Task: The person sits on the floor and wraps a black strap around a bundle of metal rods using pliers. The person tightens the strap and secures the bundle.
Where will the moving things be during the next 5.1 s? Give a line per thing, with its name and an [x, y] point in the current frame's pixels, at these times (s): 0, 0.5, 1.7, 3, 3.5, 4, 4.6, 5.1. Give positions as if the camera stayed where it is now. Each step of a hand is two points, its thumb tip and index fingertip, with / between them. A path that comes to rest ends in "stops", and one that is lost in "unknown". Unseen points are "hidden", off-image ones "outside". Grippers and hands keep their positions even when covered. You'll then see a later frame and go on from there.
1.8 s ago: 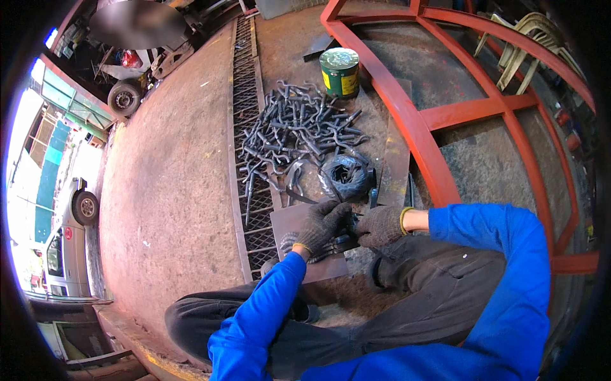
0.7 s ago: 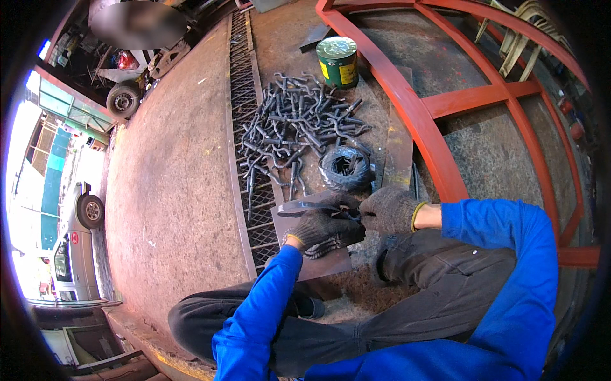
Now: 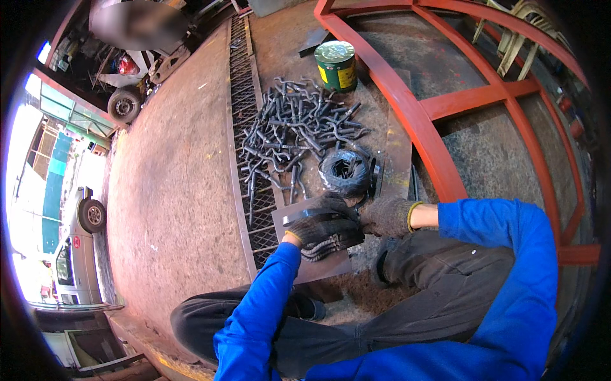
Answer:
black plastic strap: [329, 211] [337, 212] [333, 205] [334, 187] [339, 189] [337, 188] [353, 205] [347, 218]
left hand: [332, 227]/[338, 216] [336, 220]/[340, 208] [349, 219]/[351, 208] [354, 239]/[340, 220] [351, 245]/[335, 217] [352, 245]/[338, 214] [357, 244]/[349, 207] [355, 219]/[354, 208]
right hand: [366, 232]/[365, 227] [373, 241]/[375, 237] [374, 252]/[383, 240] [340, 181]/[340, 182] [335, 181]/[335, 183] [332, 186]/[330, 185] [347, 188]/[357, 194] [366, 249]/[371, 241]

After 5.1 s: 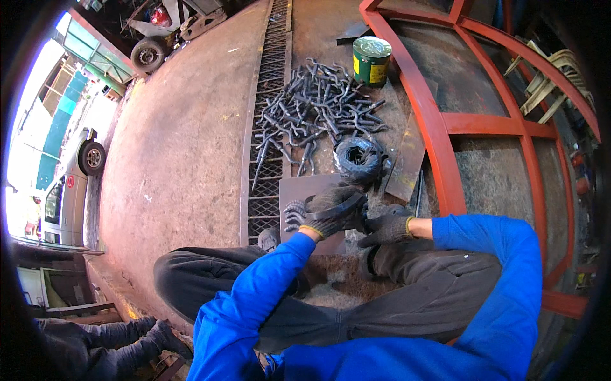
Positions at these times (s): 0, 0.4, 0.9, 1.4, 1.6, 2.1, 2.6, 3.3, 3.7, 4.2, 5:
black plastic strap: [348, 203] [356, 181] [362, 196] [357, 207] [357, 213] [354, 212] [354, 205] [361, 187] [365, 187] stops
left hand: [357, 204]/[357, 194] [363, 171]/[361, 170] [375, 164]/[370, 151] [374, 154]/[372, 153] [368, 149]/[367, 151] [358, 150]/[359, 151] [356, 180]/[349, 173] [361, 221]/[369, 199] [356, 216]/[366, 205] [359, 218]/[367, 204] [361, 219]/[366, 207]
right hand: [360, 237]/[365, 231] [358, 226]/[359, 238] [362, 223]/[363, 224] [353, 243]/[355, 228] [351, 254]/[356, 235] [349, 248]/[351, 234] [352, 234]/[357, 234] [361, 222]/[357, 223] [354, 226]/[354, 231] [368, 225]/[366, 235] [370, 231]/[375, 231]

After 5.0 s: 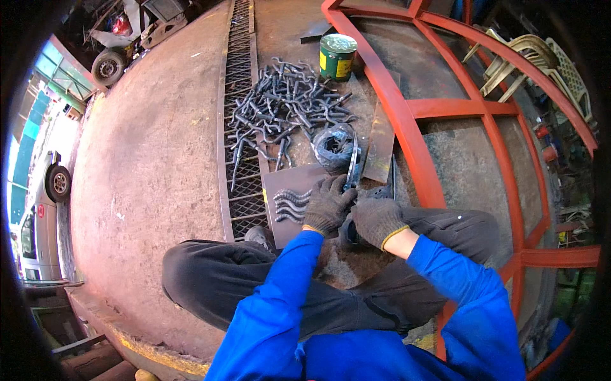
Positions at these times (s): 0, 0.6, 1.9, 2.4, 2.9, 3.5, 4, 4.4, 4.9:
black plastic strap: [353, 174] [354, 181] [341, 160] [346, 198] [344, 201] [335, 172] [316, 173] [324, 171] [324, 170]
left hand: [349, 203]/[352, 191] [351, 204]/[354, 191] [349, 209]/[344, 177] [347, 205]/[340, 185] [344, 202]/[336, 181] [343, 212]/[329, 180] [341, 213]/[330, 191] [338, 212]/[328, 183] [335, 212]/[324, 184]
right hand: [361, 212]/[365, 212] [356, 221]/[365, 216] [353, 168]/[350, 188] [362, 222]/[354, 238] [355, 221]/[355, 216] [336, 174]/[335, 183] [326, 172]/[328, 179] [333, 172]/[335, 178] [332, 169]/[333, 179]

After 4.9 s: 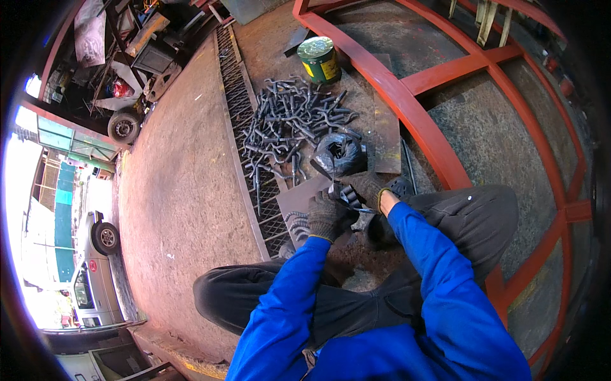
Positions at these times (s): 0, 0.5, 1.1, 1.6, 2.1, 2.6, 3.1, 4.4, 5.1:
black plastic strap: [332, 179] [332, 175] [355, 176] [351, 171] [356, 203] [357, 218] [348, 224] [358, 178] [351, 231]
left hand: [354, 216]/[338, 191] [355, 215]/[332, 188] [355, 208]/[342, 194] [359, 214]/[343, 187] [352, 213]/[338, 187] [356, 221]/[344, 199] [346, 223]/[331, 191] [358, 213]/[344, 185] [361, 205]/[352, 179]
right hand: [339, 176]/[343, 185] [342, 181]/[339, 180] [352, 181]/[352, 182] [349, 178]/[351, 184] [373, 153]/[358, 171] [343, 182]/[339, 189] [338, 175]/[327, 185] [364, 154]/[354, 166] [401, 217]/[399, 252]

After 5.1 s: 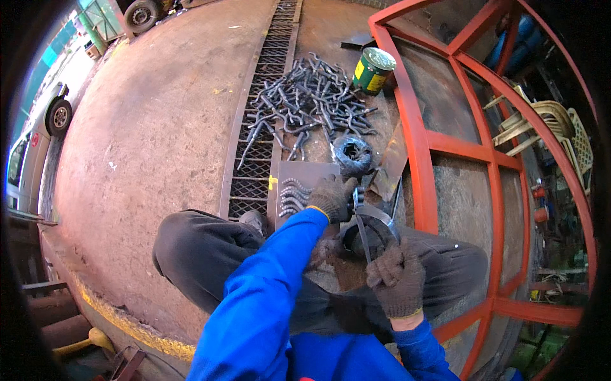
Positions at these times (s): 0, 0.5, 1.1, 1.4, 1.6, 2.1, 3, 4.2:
black plastic strap: [363, 229] [421, 230] [366, 207] [371, 187] [358, 206] [389, 205] [370, 218] [363, 208]
left hand: [349, 209]/[351, 182] [344, 213]/[349, 185] [339, 209]/[338, 174] stops
right hand: [413, 235]/[403, 264] [499, 235]/[486, 227] [380, 194]/[390, 166] [348, 214]/[351, 209] [356, 217]/[363, 212] [433, 208]/[438, 208] [373, 176]/[380, 166] [363, 200]/[369, 195]

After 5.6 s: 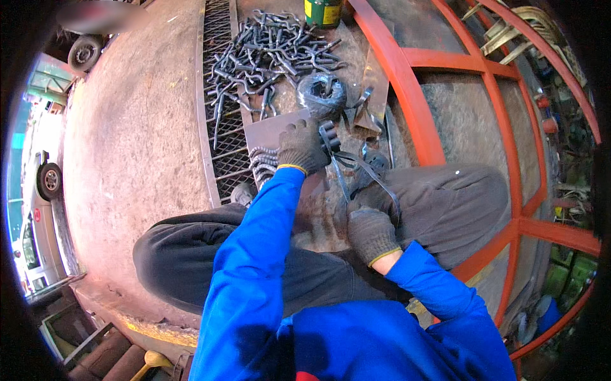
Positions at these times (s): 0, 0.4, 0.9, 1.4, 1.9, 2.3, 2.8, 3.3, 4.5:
black plastic strap: [344, 176] [345, 164] [350, 141] [340, 116] [333, 134] [330, 134] [329, 147] [336, 142] [347, 168]
bundle of bent metal rods: [293, 154] [292, 153] [299, 153] [301, 153] [302, 152] [294, 155] [288, 156] [286, 155] [271, 152]
left hand: [324, 149]/[312, 125] [324, 150]/[314, 126] [330, 149]/[317, 116] [338, 145]/[320, 115] [339, 150]/[317, 123] [323, 142]/[315, 126] [319, 142]/[312, 124] [314, 146]/[313, 117] [305, 124]/[294, 114]
right hand: [352, 218]/[355, 217] [332, 191]/[342, 191] [331, 150]/[348, 154] [332, 121]/[343, 120] [307, 101]/[321, 119] [332, 170]/[331, 169] [324, 208]/[327, 194] [330, 184]/[325, 171] [328, 239]/[325, 227]

